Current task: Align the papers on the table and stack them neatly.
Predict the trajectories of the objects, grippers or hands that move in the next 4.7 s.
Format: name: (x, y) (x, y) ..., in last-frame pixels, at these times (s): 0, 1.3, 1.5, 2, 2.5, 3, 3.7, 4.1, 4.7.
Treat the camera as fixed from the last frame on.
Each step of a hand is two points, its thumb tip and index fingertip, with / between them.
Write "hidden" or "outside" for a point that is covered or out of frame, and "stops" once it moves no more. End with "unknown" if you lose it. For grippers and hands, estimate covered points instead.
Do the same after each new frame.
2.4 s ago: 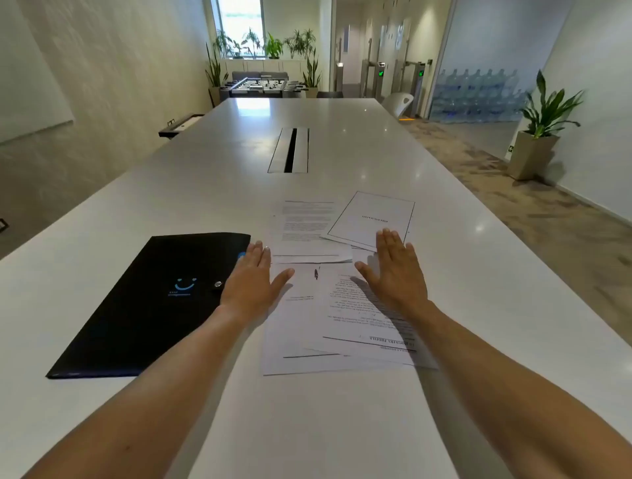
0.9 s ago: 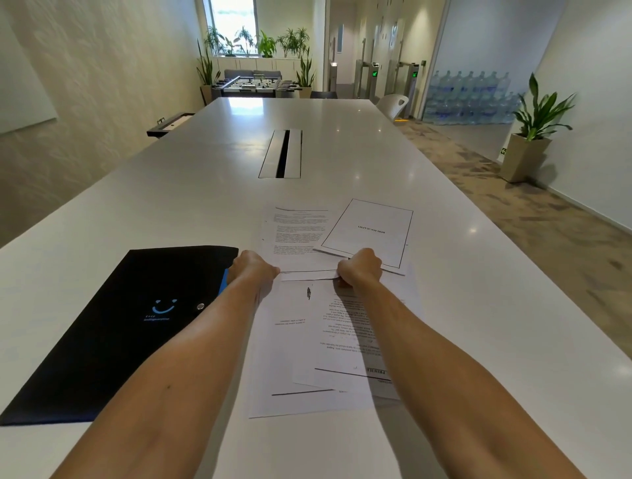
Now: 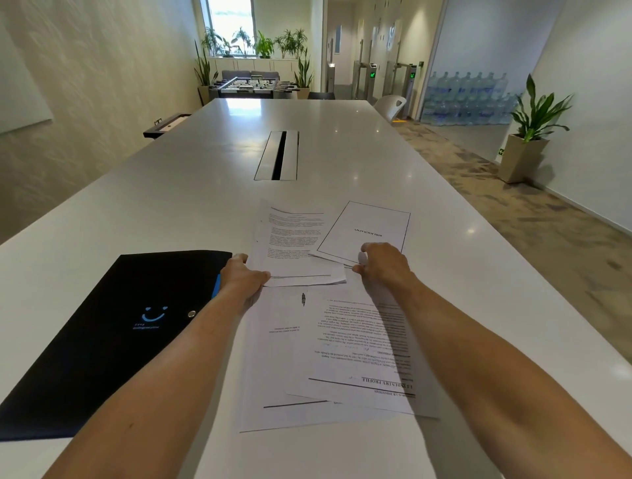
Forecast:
white papers with Bibliography cover page: (364, 233) (297, 248) (291, 244) (318, 221) (320, 184) (318, 239) (377, 296) (377, 318) (376, 322)
white printed sheets with ruled headings: (328, 348) (328, 348) (328, 348) (328, 348) (328, 348) (328, 348) (328, 348) (292, 353) (282, 346)
left hand: (268, 273)/(259, 263) (265, 266)/(255, 267) (256, 268)/(254, 258) (267, 262)/(270, 246) (264, 210)/(249, 186) (264, 230)/(257, 208) (289, 317)/(245, 288) (290, 320)/(254, 290) (291, 314)/(260, 291)
right hand: (355, 264)/(365, 257) (304, 283)/(309, 283) (306, 267)/(317, 250) (352, 229)/(354, 217) (365, 210)/(378, 179) (361, 246)/(377, 219) (412, 282)/(431, 264) (416, 302)/(426, 289) (417, 303)/(424, 294)

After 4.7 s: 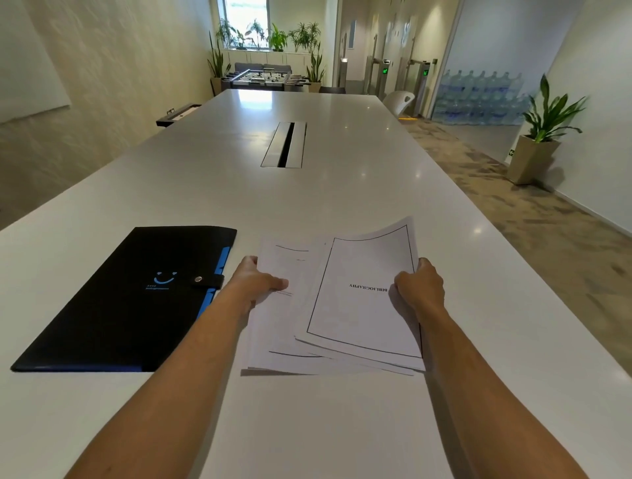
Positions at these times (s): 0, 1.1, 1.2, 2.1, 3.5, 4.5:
white papers with Bibliography cover page: (365, 294) (319, 295) (316, 287) (330, 186) (311, 252) (316, 240)
left hand: (288, 284)/(261, 263) (297, 279)/(289, 246) (299, 267)/(293, 234) (248, 150)/(201, 92) (260, 238)/(245, 216) (254, 237)/(237, 221)
right hand: (404, 279)/(412, 273) (354, 281)/(386, 247) (350, 266)/(380, 213) (369, 159)/(389, 156) (377, 258)/(383, 236) (385, 248)/(389, 225)

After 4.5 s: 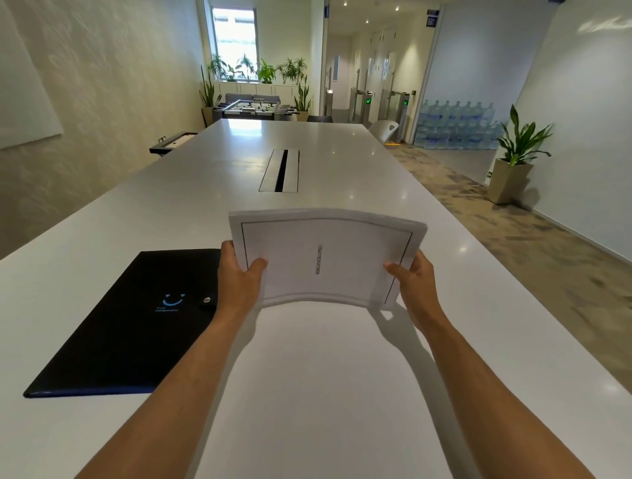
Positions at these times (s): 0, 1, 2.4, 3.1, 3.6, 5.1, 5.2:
white papers with Bibliography cover page: (322, 259) (330, 254) (322, 212) (316, 245) (312, 243) (334, 311) (335, 309)
left hand: (263, 258)/(248, 243) (267, 270)/(257, 253) (291, 199)/(286, 186) (279, 245)/(274, 230) (274, 255)/(269, 241) (269, 284)/(262, 275) (242, 279)/(241, 273)
right hand: (385, 264)/(388, 244) (387, 263)/(389, 250) (362, 213)/(375, 188) (356, 262)/(370, 233) (347, 262)/(355, 242) (364, 300)/(377, 274) (344, 288)/(352, 268)

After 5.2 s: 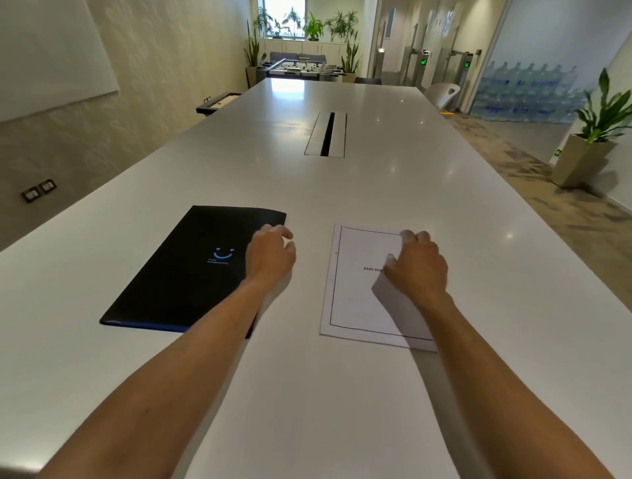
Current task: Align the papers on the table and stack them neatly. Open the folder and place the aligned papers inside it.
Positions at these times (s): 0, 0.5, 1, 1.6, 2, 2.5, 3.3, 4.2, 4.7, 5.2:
black smiley folder with snap button: (202, 265) (180, 263) (169, 263) (169, 263) (175, 262) (218, 234) (245, 234) (258, 250) (263, 251) (263, 253)
left hand: (291, 240)/(290, 234) (243, 255)/(243, 245) (243, 262)/(245, 246) (270, 264)/(253, 245) (269, 262)/(266, 246) (285, 212)/(268, 208) (271, 223)/(267, 190) (304, 253)/(295, 253) (334, 282)/(297, 259) (332, 282)/(293, 257)
right hand: (394, 258)/(404, 239) (254, 253)/(262, 254) (249, 264)/(254, 256) (280, 244)/(282, 232) (289, 247)/(291, 238) (315, 225)/(317, 217) (327, 222)/(328, 215) (419, 272)/(441, 268) (417, 271)/(432, 272) (429, 272)/(434, 275)

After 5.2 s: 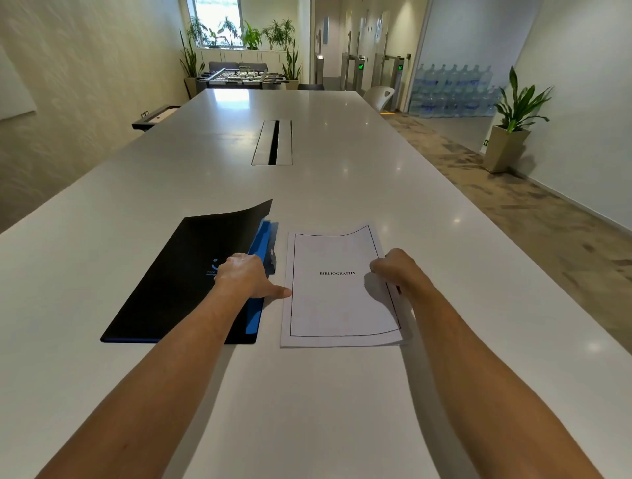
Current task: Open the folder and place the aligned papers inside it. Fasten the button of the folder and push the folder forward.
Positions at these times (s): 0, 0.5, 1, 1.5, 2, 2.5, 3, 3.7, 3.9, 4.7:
black smiley folder with snap button: (197, 278) (196, 276) (196, 276) (195, 276) (195, 273) (197, 271) (227, 272) (247, 276) (255, 277) (262, 277)
white papers with Bibliography cover page: (339, 283) (339, 285) (341, 286) (343, 279) (327, 223) (281, 255) (284, 238) (299, 247) hidden hidden
left hand: (289, 291)/(247, 272) (290, 293)/(247, 273) (289, 291)/(246, 269) (290, 291)/(248, 274) (241, 263)/(248, 263) (249, 255)/(249, 253) (279, 251)/(275, 244) (299, 253)/(298, 252) (311, 267)/(312, 239) (308, 278)/(302, 257)
right hand: (379, 268)/(384, 270) (374, 262)/(389, 260) (378, 272)/(378, 268) (378, 275)/(375, 260) (369, 224)/(367, 205) (303, 244)/(309, 221) (280, 250)/(293, 230) (297, 257)/(307, 238) (320, 264)/(338, 234) (312, 276)/(308, 262)

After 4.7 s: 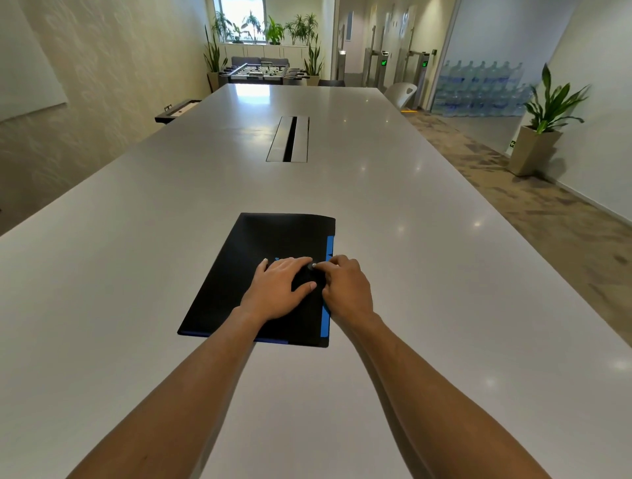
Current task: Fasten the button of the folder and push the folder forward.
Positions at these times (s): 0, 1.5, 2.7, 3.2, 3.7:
black smiley folder with snap button: (269, 277) (276, 275) (281, 190) stops
left hand: (315, 281)/(311, 258) (245, 261)/(218, 252) (247, 191)/(250, 178) (252, 191)/(260, 186) (265, 199)/(258, 191)
right hand: (320, 279)/(316, 264) (324, 269)/(338, 264) (309, 193)/(322, 186) (308, 193)/(320, 195) (295, 203)/(302, 194)

